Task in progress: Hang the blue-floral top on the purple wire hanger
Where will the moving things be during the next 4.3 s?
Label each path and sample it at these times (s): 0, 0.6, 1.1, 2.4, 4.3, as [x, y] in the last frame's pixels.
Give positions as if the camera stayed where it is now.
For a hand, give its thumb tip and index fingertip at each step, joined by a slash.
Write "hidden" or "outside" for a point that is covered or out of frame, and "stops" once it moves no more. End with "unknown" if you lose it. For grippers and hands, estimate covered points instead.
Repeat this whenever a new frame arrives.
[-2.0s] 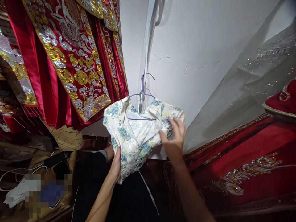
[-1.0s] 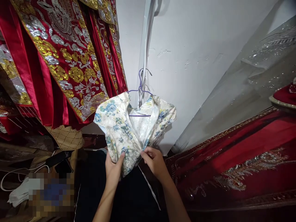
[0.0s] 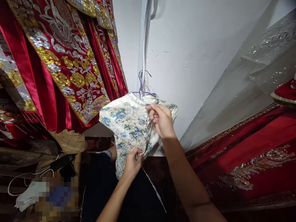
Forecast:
blue-floral white top: [133, 128] [135, 127] [138, 131] [139, 158] [137, 130]
left hand: [142, 154]/[144, 156] [121, 96]/[122, 95] [116, 136]/[116, 135] [135, 145]/[132, 144] [117, 96]/[117, 94]
right hand: [152, 103]/[147, 108] [140, 117]/[139, 124] [141, 143]/[143, 153] [155, 146]/[154, 148] unknown

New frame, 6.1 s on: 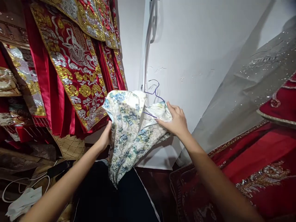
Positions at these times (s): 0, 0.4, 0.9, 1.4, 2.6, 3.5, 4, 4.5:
blue-floral white top: [131, 129] [130, 137] [129, 135] [131, 132] [132, 140] [135, 142] [139, 146] [132, 166]
purple wire hanger: [153, 100] [142, 107] stops
left hand: [115, 122]/[121, 124] [123, 146]/[121, 142] [123, 152]/[122, 146] [129, 164]/[128, 157] [141, 114]/[143, 114] [110, 145]/[111, 145] [140, 158]/[142, 162] [131, 144]/[136, 143]
right hand: [157, 120]/[167, 102] [146, 140]/[144, 127] [135, 152]/[136, 159] [128, 161]/[128, 171] [143, 116]/[140, 122] [148, 152]/[147, 163] [147, 149]/[142, 149] unknown

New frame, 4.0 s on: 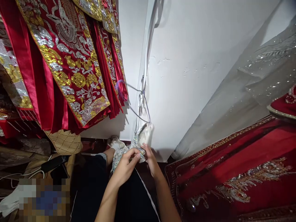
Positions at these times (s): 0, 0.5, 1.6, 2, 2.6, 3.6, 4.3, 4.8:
blue-floral white top: [139, 142] [132, 163] [135, 140] [143, 139] [138, 141] [141, 141] [143, 140] [146, 141]
purple wire hanger: [136, 100] [136, 100] [136, 100] [157, 102] [155, 105] [155, 105] [149, 104] [144, 96]
left hand: [141, 154]/[142, 158] [131, 140]/[136, 139] [109, 125]/[106, 128] [123, 109]/[122, 113] [114, 133]/[104, 138] [110, 115]/[110, 117] [125, 102]/[128, 103] [123, 96]/[120, 104]

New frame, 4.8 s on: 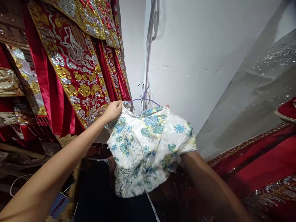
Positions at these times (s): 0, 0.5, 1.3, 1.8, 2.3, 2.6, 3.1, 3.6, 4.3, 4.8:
blue-floral white top: [147, 147] [143, 139] [117, 181] [87, 173] [123, 129] [127, 137] [128, 136] [126, 139] [128, 136] [129, 142]
purple wire hanger: [144, 102] [144, 104] [118, 131] [111, 135] [140, 92] [140, 105] [141, 106] [137, 110] stops
left hand: [124, 102]/[122, 110] [114, 114]/[115, 115] [134, 117]/[133, 120] [141, 120]/[146, 127] [108, 119]/[117, 120] [117, 145]/[118, 143] [120, 156]/[120, 151] [117, 153]/[120, 148] [133, 160]/[135, 162] [139, 114]/[140, 115]

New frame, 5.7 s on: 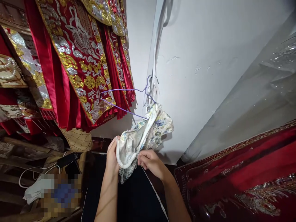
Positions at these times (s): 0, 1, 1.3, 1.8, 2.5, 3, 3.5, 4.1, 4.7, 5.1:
blue-floral white top: [141, 137] [145, 165] [133, 146] [139, 145] [144, 141] [152, 136] [147, 135] [151, 132] [111, 178] [117, 137]
purple wire hanger: [136, 99] [136, 99] [136, 99] [136, 99] [158, 103] [150, 96] [149, 97] [121, 100] [127, 141] [142, 106]
left hand: [121, 140]/[121, 141] [147, 157]/[144, 158] [116, 141]/[108, 145] [120, 130]/[117, 134] [128, 104]/[133, 100] [126, 98]/[125, 98] [130, 100]/[126, 106] [124, 105]/[123, 104] [152, 123]/[153, 110] [135, 112]/[135, 109]
right hand: [139, 158]/[140, 166] [149, 147]/[149, 147] [155, 115]/[152, 107] [161, 122]/[157, 112] [170, 123]/[165, 118] [189, 109]/[186, 112] unknown

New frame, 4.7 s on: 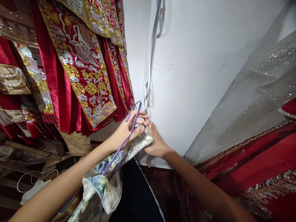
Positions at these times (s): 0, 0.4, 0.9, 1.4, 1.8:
blue-floral white top: [107, 179] [115, 139] [133, 132] [135, 135] [134, 136]
purple wire hanger: [124, 143] [139, 110] [145, 103] [148, 107] [147, 107]
left hand: [145, 126]/[147, 114] [131, 116]/[132, 112] [135, 148]/[131, 140] [134, 163]/[129, 151] [128, 162]/[121, 154]
right hand: [140, 141]/[143, 118] [153, 131]/[158, 111] [158, 123]/[156, 104] [138, 155]/[143, 153] [148, 151]/[148, 155]

